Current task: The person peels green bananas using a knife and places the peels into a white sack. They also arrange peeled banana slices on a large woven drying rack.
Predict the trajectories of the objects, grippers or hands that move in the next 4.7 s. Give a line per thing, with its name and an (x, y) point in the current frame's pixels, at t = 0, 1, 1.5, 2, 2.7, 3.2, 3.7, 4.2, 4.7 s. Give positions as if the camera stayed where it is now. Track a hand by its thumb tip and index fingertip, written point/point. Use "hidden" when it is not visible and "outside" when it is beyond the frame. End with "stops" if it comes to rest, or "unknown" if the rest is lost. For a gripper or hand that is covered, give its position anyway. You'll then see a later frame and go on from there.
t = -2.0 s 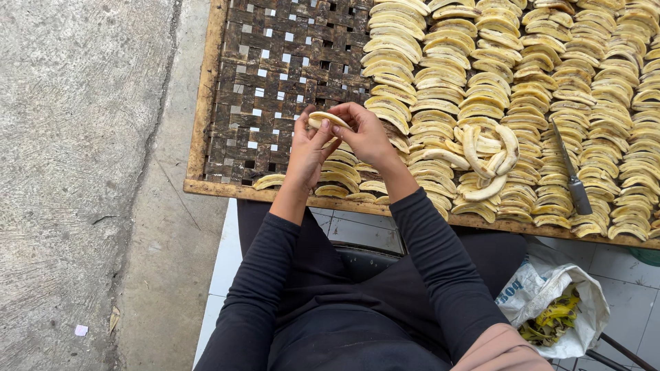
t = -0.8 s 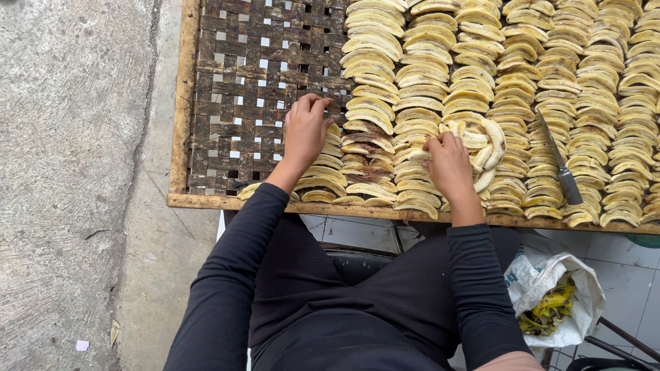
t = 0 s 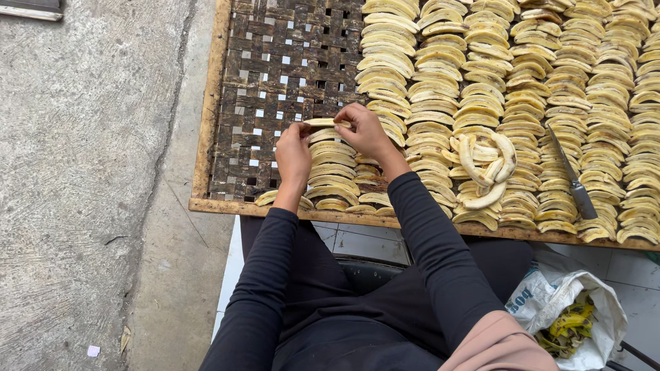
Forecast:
peeled banana slice: (467, 157) (464, 150) (275, 90) (325, 88) (345, 115) (339, 107) hidden hidden hidden
thin banana slice: hidden hidden (324, 106) (339, 119) (339, 119) (339, 119) hidden hidden hidden
curved peeled banana: (507, 155) (507, 155) (507, 155) (507, 155) (500, 155) (498, 148) (323, 92) (274, 61) (333, 73)
thin banana slice: hidden hidden hidden hidden hidden hidden (381, 84) (330, 84) (334, 101)
left hand: (307, 137)/(305, 127) (393, 146)/(386, 128) (293, 92)/(289, 85) (332, 102)/(318, 75) (340, 111)/(343, 105) (423, 147)/(421, 127) (333, 95)/(333, 87) (277, 56)/(273, 56) (331, 69)/(326, 66)
right hand: (339, 127)/(338, 121) (454, 159)/(460, 146) (336, 112)/(335, 104) (363, 120)/(365, 111) (497, 168)/(508, 159) (493, 153)/(500, 141) (378, 85)/(384, 78) (347, 86)/(342, 77) (438, 119)/(440, 107)

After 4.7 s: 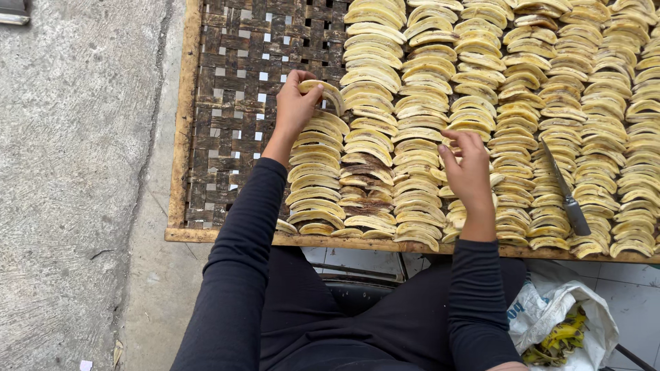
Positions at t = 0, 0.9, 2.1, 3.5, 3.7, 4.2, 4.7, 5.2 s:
curved peeled banana: (324, 91) (340, 113) hidden hidden hidden hidden hidden hidden
pale banana slice: (473, 161) (467, 163) (341, 92) (320, 89) stops
narrow banana slice: hidden hidden hidden hidden (462, 180) (461, 177) (367, 205) (271, 136)
thin banana slice: hidden hidden hidden hidden hidden hidden (388, 209) (334, 70)
left hand: (321, 86)/(315, 82) (449, 189)/(461, 169) (352, 88)/(343, 64) (301, 87)/(290, 65) (348, 117)/(341, 102) (383, 228)/(383, 212) (370, 200)/(380, 185) (282, 137)/(275, 121)
right hand: (440, 146)/(443, 132) (483, 173)/(484, 164) (495, 146)/(494, 125) (462, 198)/(468, 173) (459, 204)/(463, 176) (467, 195)/(470, 176) (395, 221)/(386, 204) (338, 78)/(327, 63)

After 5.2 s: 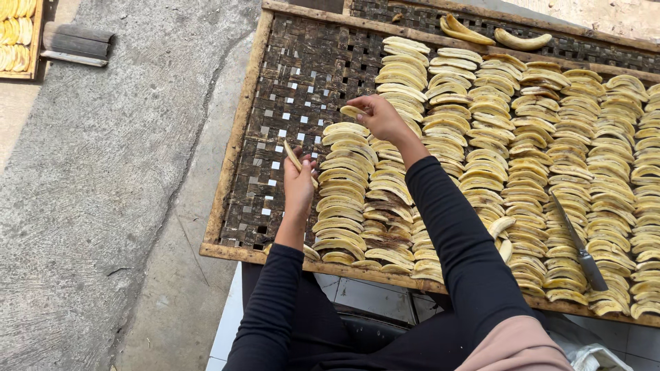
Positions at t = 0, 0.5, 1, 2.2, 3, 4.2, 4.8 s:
narrow banana slice: (296, 161) (314, 93) (355, 102) (346, 100) stops
thin banana slice: (354, 111) (338, 107) (347, 106) stops
bunch of peeled banana slices: (502, 237) (502, 237) (502, 237) (485, 236) (222, 231) (165, 244) (263, 191)
thin banana slice: hidden hidden hidden hidden (267, 221) (273, 205) (278, 225)
left hand: (305, 161)/(301, 149) (316, 106)/(314, 96) (350, 97)/(351, 94) (478, 232)/(476, 219) (231, 225)/(221, 214) (173, 235)/(159, 234) (267, 191)/(265, 182)
right hand: (356, 118)/(349, 106) (342, 100)/(343, 98) (485, 188)/(485, 181) (487, 241)/(492, 231) (297, 216)/(290, 207) (290, 188)/(285, 174) (277, 194)/(275, 188)

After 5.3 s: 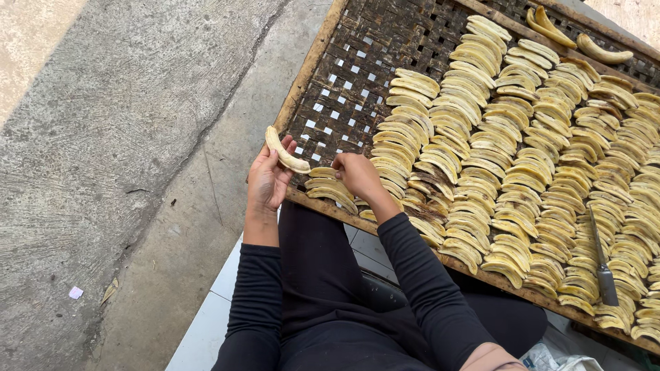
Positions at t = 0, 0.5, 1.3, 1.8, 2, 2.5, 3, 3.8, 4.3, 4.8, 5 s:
kitchen knife: (601, 262) (601, 262) (601, 262) (601, 262) (601, 262) (586, 278) (593, 268) outside outside outside outside
bunch of peeled banana slices: (285, 155) (313, 146) (332, 124) (347, 162) (348, 166) (345, 189) (345, 189) hidden hidden hidden hidden
thin banana slice: hidden (323, 136) (323, 159) (336, 171) hidden hidden hidden hidden hidden hidden hidden
left hand: (274, 149)/(277, 133) (306, 141)/(302, 136) (341, 128)/(340, 113) (356, 157)/(360, 150) (357, 169)/(363, 157) (349, 194)/(345, 182) (485, 247)/(490, 235) outside outside outside outside
right hand: (335, 172)/(336, 167) (332, 151)/(329, 147) (336, 165)/(336, 154) (399, 171)/(400, 159) (515, 186)/(535, 168) (589, 304)/(615, 298) (601, 307)/(621, 308) outside outside outside outside

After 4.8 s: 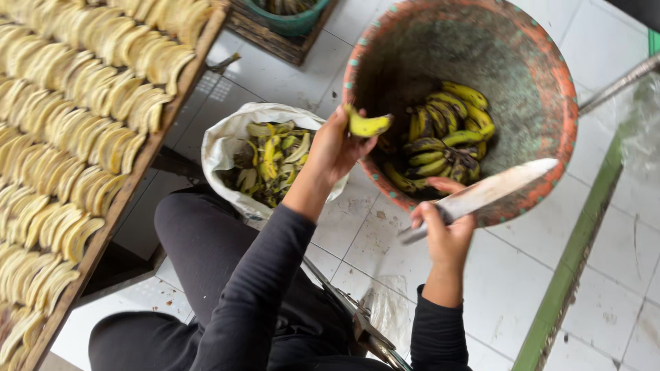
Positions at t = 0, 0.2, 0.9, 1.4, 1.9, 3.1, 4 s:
kitchen knife: (476, 198) (368, 204) (190, 262) (252, 165) (250, 171) (241, 182) (221, 183)
small green banana: (368, 125) (307, 179) (229, 199) (227, 219) (246, 193) (209, 190) (228, 190)
left hand: (344, 107)/(356, 101) (300, 169)/(307, 157) (225, 206)/(229, 188) (215, 213)/(235, 202) (245, 199)/(247, 185) (224, 195)/(200, 174) (243, 195)/(236, 176)
right hand: (428, 201)/(438, 182) (359, 214)/(359, 179) (210, 271)/(209, 242) (256, 176)/(256, 157) (242, 187)/(243, 186) (236, 203)/(243, 198) (229, 199)/(236, 189)

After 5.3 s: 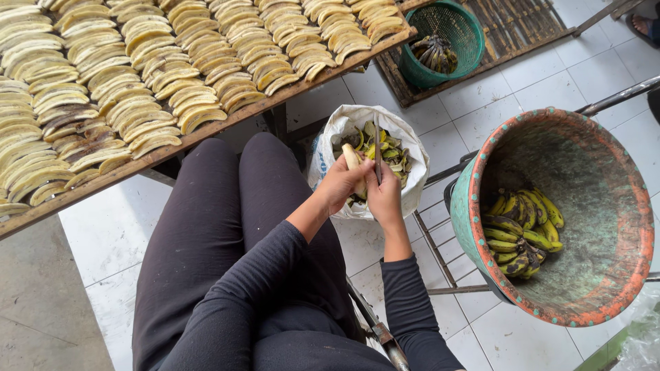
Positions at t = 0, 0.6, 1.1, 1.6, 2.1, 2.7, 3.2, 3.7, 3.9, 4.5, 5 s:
kitchen knife: (377, 146) (355, 165) (329, 179) (330, 169) (337, 156) (457, 174) (548, 188) (469, 232) (473, 222) (534, 207) (403, 164)
small green banana: (354, 167) (324, 149) (314, 158) (322, 169) (337, 183) (318, 163) (139, 104) (137, 110) (135, 113) (130, 125) (130, 125)
small green banana: hidden hidden hidden hidden hidden hidden hidden hidden (493, 213) (486, 178) (393, 169)
left hand: (363, 158)/(363, 154) (307, 119)/(329, 115) (304, 115)/(320, 113) (318, 122)/(336, 126) (334, 141)/(349, 142) (329, 144)/(339, 131) (135, 83)/(140, 73) (137, 95)/(146, 88) (158, 99)/(164, 94) (416, 176)/(426, 188) (395, 178)/(397, 155)
right hand: (367, 166)/(367, 166) (369, 189)/(367, 160) (342, 202)/(338, 169) (348, 195)/(346, 165) (357, 183)/(353, 155) (387, 168)/(402, 133) (535, 207)/(564, 196) (479, 256)/(476, 231) (482, 241)/(481, 222) (489, 213)/(501, 197) (407, 188)/(423, 160)

